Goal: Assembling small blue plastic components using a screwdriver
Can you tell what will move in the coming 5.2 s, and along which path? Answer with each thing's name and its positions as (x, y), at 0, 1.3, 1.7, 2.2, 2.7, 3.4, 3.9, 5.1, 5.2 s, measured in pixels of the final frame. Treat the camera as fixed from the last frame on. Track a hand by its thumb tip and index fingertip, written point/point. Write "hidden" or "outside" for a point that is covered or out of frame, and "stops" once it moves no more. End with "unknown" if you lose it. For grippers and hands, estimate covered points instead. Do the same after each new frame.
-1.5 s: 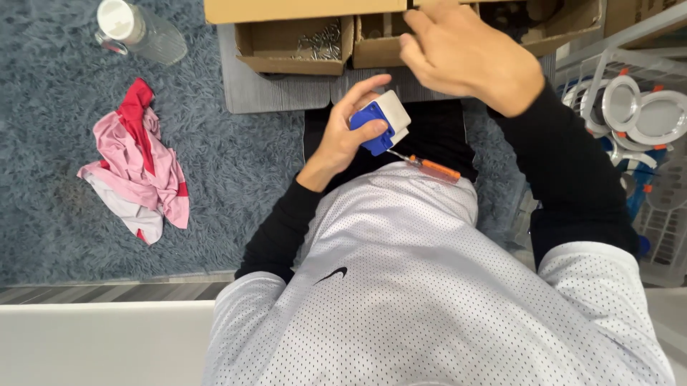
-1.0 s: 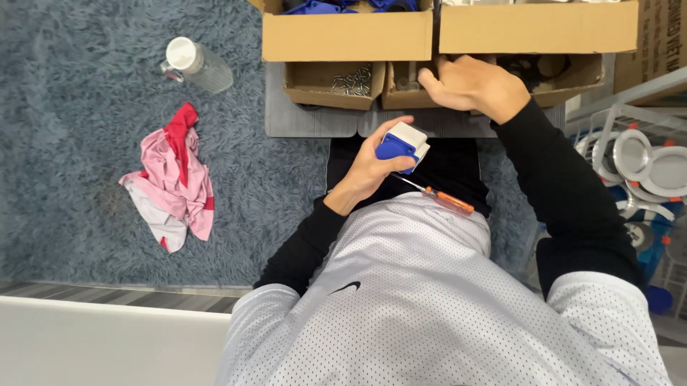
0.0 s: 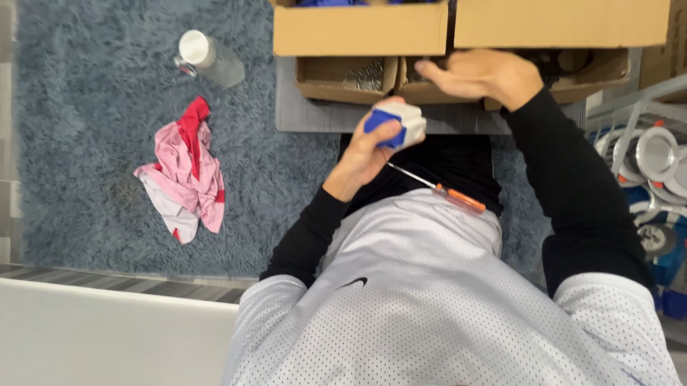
blue and white plastic socket: (394, 124) (395, 131) (388, 129) (389, 126) (396, 124) (398, 123) (398, 125) (419, 148) (419, 152)
small white plastic cable gland: hidden hidden hidden (461, 94) (448, 123) (429, 128) (431, 127) hidden hidden
left hand: (400, 127)/(402, 104) (385, 139)/(402, 104) (377, 127)/(396, 103) (379, 122)/(397, 100) (386, 126)/(398, 94) (402, 134)/(394, 93) (409, 141)/(392, 92) (446, 173)/(418, 116) (446, 176)/(423, 118)
right hand: (413, 64)/(456, 88) (418, 71)/(424, 78) (419, 61)/(447, 82) (454, 100)/(459, 79) (436, 130)/(449, 112) (425, 134)/(432, 121) (426, 132)/(430, 121) (450, 122)/(438, 142) (450, 123)/(436, 152)

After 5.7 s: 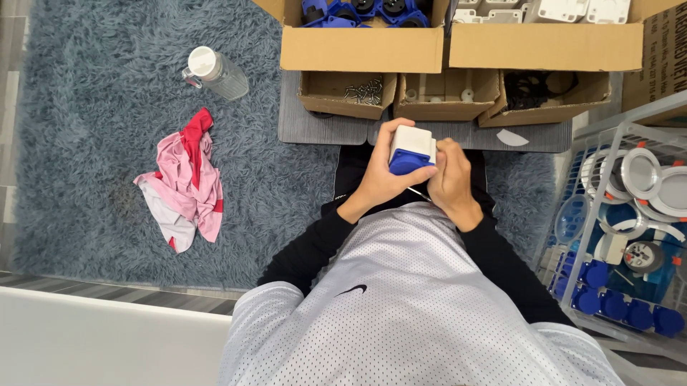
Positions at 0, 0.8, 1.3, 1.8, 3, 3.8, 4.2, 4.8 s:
blue and white plastic socket: (412, 150) (401, 138) (412, 134) stops
orange-handled screwdriver: (432, 200) (434, 201) (438, 198) (445, 202) (416, 84) (388, 78) (411, 74) (472, 109)
small metal screw: hidden hidden hidden hidden hidden hidden (352, 75) (361, 118)
left hand: (435, 174)/(411, 124) (421, 158)/(400, 122) (427, 155)/(406, 115) (425, 150)/(402, 115) (425, 181)/(424, 173) (428, 182)/(427, 176) (421, 175)/(422, 168) (375, 128)/(363, 98)
right hand: (440, 154)/(433, 152) (425, 188)/(431, 173) (452, 211)/(451, 199) (463, 218)/(458, 198) (446, 101)/(468, 87) (404, 89)/(413, 76) (442, 83)/(462, 69) (533, 106)/(569, 83)

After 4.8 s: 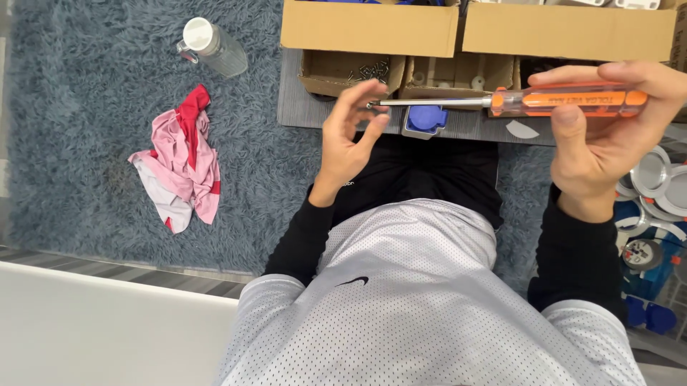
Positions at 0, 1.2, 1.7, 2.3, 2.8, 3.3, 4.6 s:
orange-handled screwdriver: (502, 103) (521, 106) (533, 80) (491, 62) (480, 53) (475, 60) (479, 54)
small metal screw: (371, 104) (406, 112) (450, 114) (442, 103) (441, 106) (443, 110) hidden
left hand: (384, 115)/(374, 81) (410, 119)/(411, 106) (444, 137)/(431, 109) (436, 131)/(421, 110) stops
right hand: (566, 101)/(610, 76) (582, 109)/(634, 65) (588, 51)/(605, 46) (508, 38)/(517, 20) (474, 44)/outside (486, 56)/outside (452, 54)/outside

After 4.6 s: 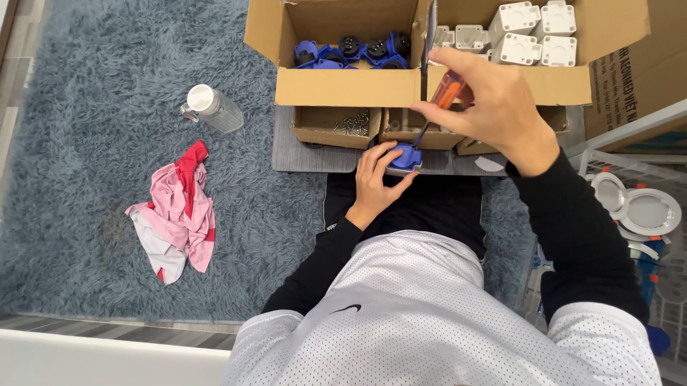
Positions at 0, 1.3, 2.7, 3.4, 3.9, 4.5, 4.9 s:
right hand: (416, 106)/(432, 61) (436, 114)/(424, 69) (440, 117)/(417, 74) (428, 118)/(415, 71) (426, 121)/(431, 74) (428, 114)/(447, 71) (450, 99)/(481, 60)

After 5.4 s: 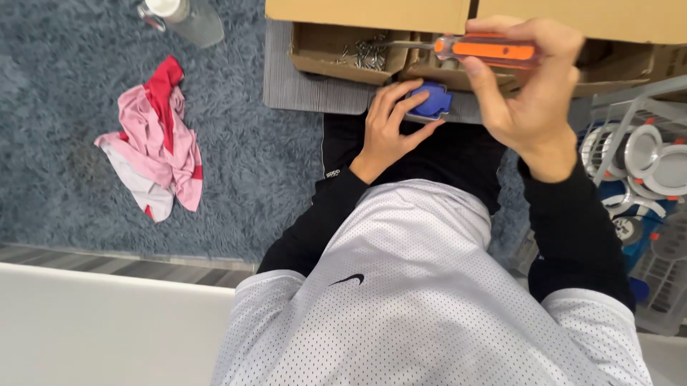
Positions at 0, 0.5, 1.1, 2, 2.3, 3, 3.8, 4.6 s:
blue and white plastic socket: (430, 102) (423, 106) (434, 102) (449, 124) (449, 124) (449, 124) (449, 124) (449, 114)
orange-handled screwdriver: (447, 47) (408, 50) (452, 53) (529, 88) (536, 92) (545, 108) (592, 112) (554, 112)
small metal screw: hidden hidden (385, 41) (393, 65) (393, 70) (402, 100) (443, 128) (470, 137)
left hand: (441, 117)/(424, 94) (439, 116)/(426, 94) (443, 120)/(431, 92) (393, 75)/(389, 47) (394, 79)/(397, 63) (401, 107)/(405, 93) (438, 132)/(444, 121) (450, 126)/(451, 97)
right hand: (468, 58)/(514, 33) (421, 63)/(445, 42) (466, 64)/(511, 41) (582, 97)/(626, 93) (589, 102)/(630, 96) (606, 115)/(660, 103) (660, 105)/outside (588, 93)/outside

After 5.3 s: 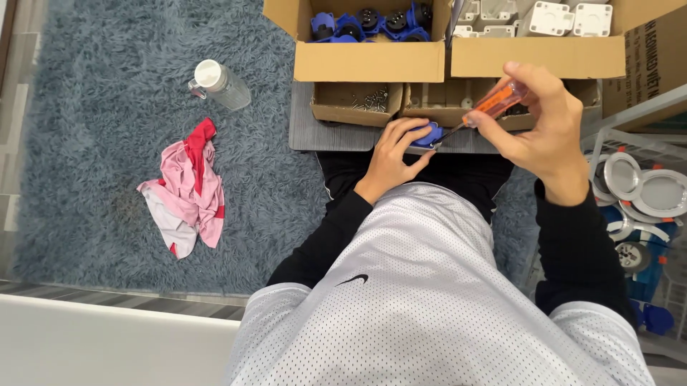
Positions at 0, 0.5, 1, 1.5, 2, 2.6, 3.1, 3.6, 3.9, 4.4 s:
right hand: (471, 115)/(508, 67) (481, 116)/(484, 68) (460, 110)/(488, 69) (486, 120)/(475, 64) (449, 114)/(485, 66) (466, 114)/(473, 63) (460, 123)/(472, 69) (458, 117)/(470, 77) (454, 125)/(468, 80) (458, 127)/(463, 86)

